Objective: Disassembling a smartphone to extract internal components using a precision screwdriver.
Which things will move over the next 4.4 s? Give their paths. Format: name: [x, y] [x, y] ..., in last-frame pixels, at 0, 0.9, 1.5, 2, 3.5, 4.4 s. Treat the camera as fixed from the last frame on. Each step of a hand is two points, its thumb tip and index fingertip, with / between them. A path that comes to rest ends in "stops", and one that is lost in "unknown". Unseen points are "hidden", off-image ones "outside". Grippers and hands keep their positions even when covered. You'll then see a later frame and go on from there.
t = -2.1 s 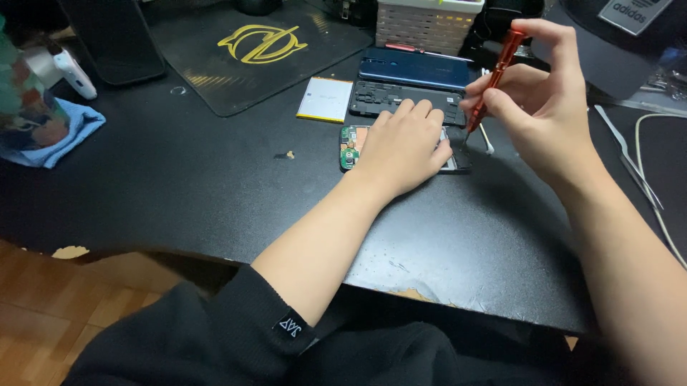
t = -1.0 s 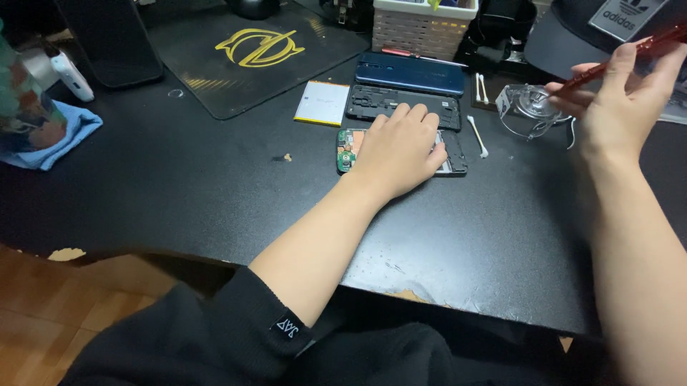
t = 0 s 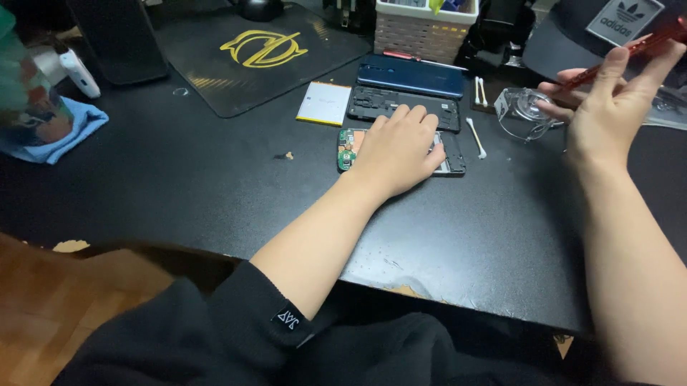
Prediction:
red precision screwdriver: [612, 65] [517, 85] [507, 107] [510, 103] stops
small black plastic phone cover piece: [454, 153] [454, 153] [454, 153] [454, 153] hidden [420, 113]
left hand: [439, 142]/[425, 138] [440, 151]/[419, 144] [462, 179]/[429, 137] [465, 167]/[427, 139] [451, 122]/[432, 127] [401, 91]/[396, 111]
right hand: [619, 50]/[670, 40] [508, 76]/[531, 71] [494, 98]/[513, 90] [496, 94]/[520, 89] stops

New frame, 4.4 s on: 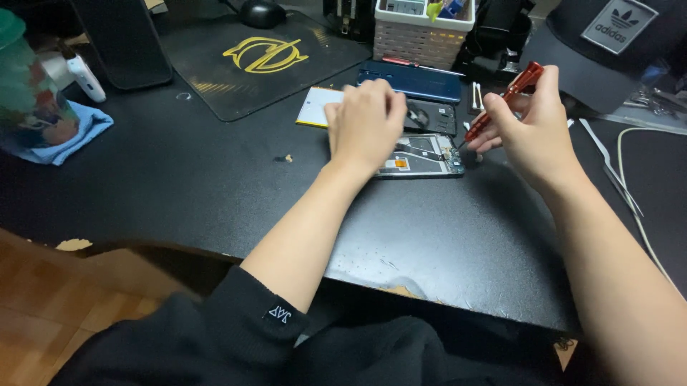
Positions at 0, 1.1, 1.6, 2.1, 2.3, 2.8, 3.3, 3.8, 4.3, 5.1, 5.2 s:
red precision screwdriver: [502, 103] [501, 103] [501, 103] [505, 100] [506, 99] [510, 95] [513, 95] [476, 121] [477, 119] [518, 95] [519, 97]
opened smartphone chassis: [400, 155] [400, 155] [400, 155] [400, 155] [400, 155] [402, 154] [411, 164] [420, 183] [406, 177] [413, 164] [411, 163]
small black plastic phone cover piece: [416, 116] [369, 108] [370, 109] [371, 110] hidden hidden hidden hidden hidden hidden hidden
left hand: [398, 95]/[393, 115] [354, 106]/[348, 113] [355, 106]/[347, 112] [357, 114]/[353, 110] [357, 103]/[352, 107] [427, 176]/[407, 131] [412, 181]/[425, 146] [375, 162]/[433, 122] [423, 147]/[403, 148] [421, 187]/[424, 138] [420, 186]/[422, 138]
right hand: [489, 96]/[516, 93] [489, 95]/[515, 93] [489, 96]/[515, 93] [492, 92]/[524, 89] [497, 89]/[523, 87] [499, 87]/[525, 85] [501, 87]/[530, 83] [461, 117]/[476, 101] [462, 116]/[477, 100] [507, 88]/[534, 77] [510, 92]/[537, 78]

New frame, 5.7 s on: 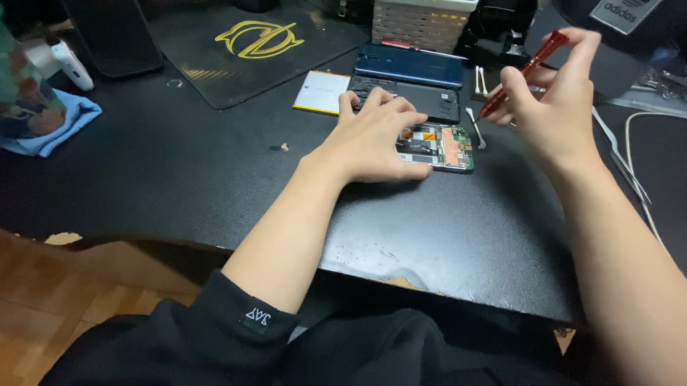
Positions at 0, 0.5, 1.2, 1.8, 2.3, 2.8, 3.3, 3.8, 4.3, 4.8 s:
red precision screwdriver: [521, 77] [517, 73] [492, 87] [495, 86] [522, 73] stops
left hand: [429, 171]/[425, 122] [443, 169]/[424, 123] [435, 154]/[425, 141] [451, 141]/[429, 151] [440, 134]/[427, 148] [445, 141]/[430, 151] [447, 141]/[425, 154] [361, 104]/[360, 115] [356, 130]/[345, 143] [354, 131]/[349, 141]
right hand: [507, 72]/[546, 49] [506, 67]/[548, 37] [481, 83]/[514, 47] [482, 83]/[515, 48] [513, 69]/[551, 39] [509, 69]/[549, 40] [509, 69]/[549, 39] [513, 66]/[552, 36] [509, 68]/[549, 37] [509, 72]/[548, 40]

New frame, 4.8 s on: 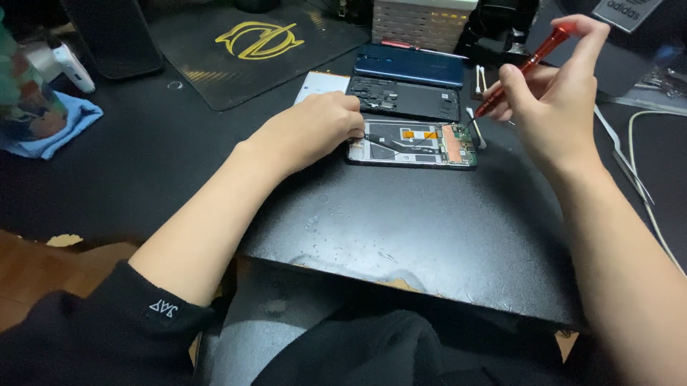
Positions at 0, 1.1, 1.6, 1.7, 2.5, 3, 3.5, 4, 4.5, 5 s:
orange and black flex ribbon cable: [397, 147] [398, 142] [376, 93] [366, 80] [314, 84] [314, 87] stops
left hand: [354, 132]/[349, 141] [347, 131]/[350, 138] [337, 100]/[337, 106] [327, 85]/[328, 95] [304, 95]/[302, 112] [307, 103]/[303, 121] [357, 138]/[353, 123] [363, 144]/[356, 122] [366, 127]/[362, 112] [455, 121]/[443, 139]
right hand: [508, 71]/[547, 38] [509, 71]/[546, 38] [506, 71]/[545, 38] [509, 70]/[546, 37] [507, 73]/[541, 39] [505, 75]/[542, 39] [508, 72]/[544, 38] [509, 72]/[543, 39] [513, 75]/[545, 40] [514, 80]/[529, 41]

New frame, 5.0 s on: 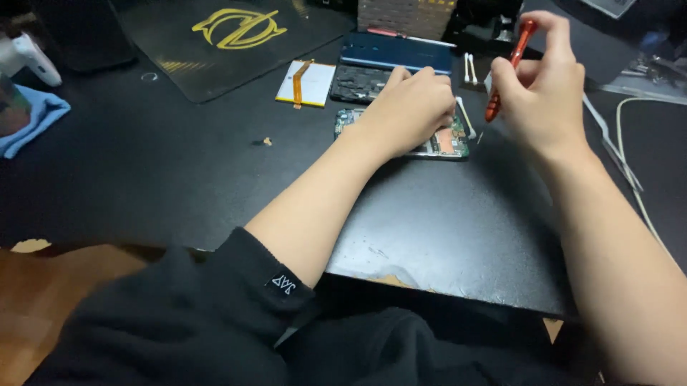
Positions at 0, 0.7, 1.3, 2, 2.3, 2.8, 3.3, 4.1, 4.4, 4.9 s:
left hand: [444, 111]/[432, 130] [429, 107]/[433, 127] [435, 114]/[443, 120] [432, 110]/[437, 121] [431, 109]/[441, 111] [444, 94]/[437, 94] [370, 78]/[387, 73] [384, 86]/[396, 86] [387, 82]/[397, 87] [408, 87]/[404, 82]

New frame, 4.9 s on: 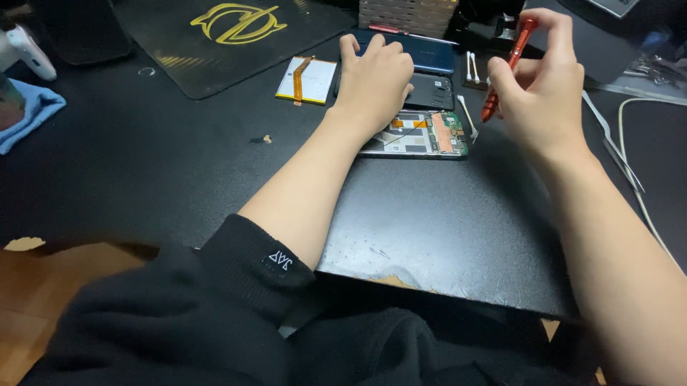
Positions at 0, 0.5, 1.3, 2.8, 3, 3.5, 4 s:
left hand: [408, 84]/[404, 79] [449, 122]/[440, 128] [445, 135]/[445, 126] [444, 125]/[444, 129] [445, 130]/[444, 129] [446, 118]/[454, 111] [442, 123]/[447, 133]

